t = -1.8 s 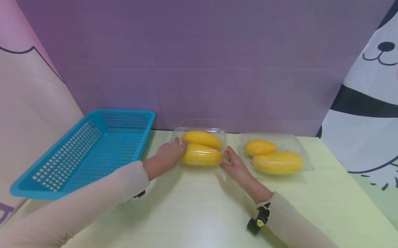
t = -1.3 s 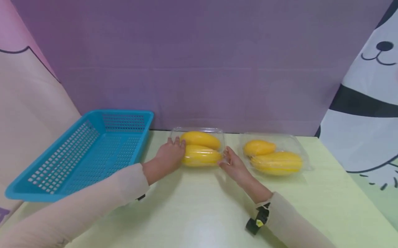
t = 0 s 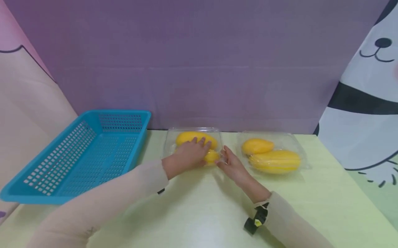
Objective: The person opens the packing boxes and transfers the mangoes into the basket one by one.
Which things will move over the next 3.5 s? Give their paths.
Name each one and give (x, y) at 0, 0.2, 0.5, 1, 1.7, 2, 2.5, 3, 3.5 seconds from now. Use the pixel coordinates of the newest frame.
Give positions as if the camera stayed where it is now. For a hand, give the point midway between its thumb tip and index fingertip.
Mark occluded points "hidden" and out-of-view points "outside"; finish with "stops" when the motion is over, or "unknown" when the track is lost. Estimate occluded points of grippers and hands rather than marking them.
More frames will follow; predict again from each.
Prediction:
left hand: (209, 153) (211, 152) (211, 151) (213, 149) (214, 148) (214, 147) (213, 146) (211, 149) (207, 145)

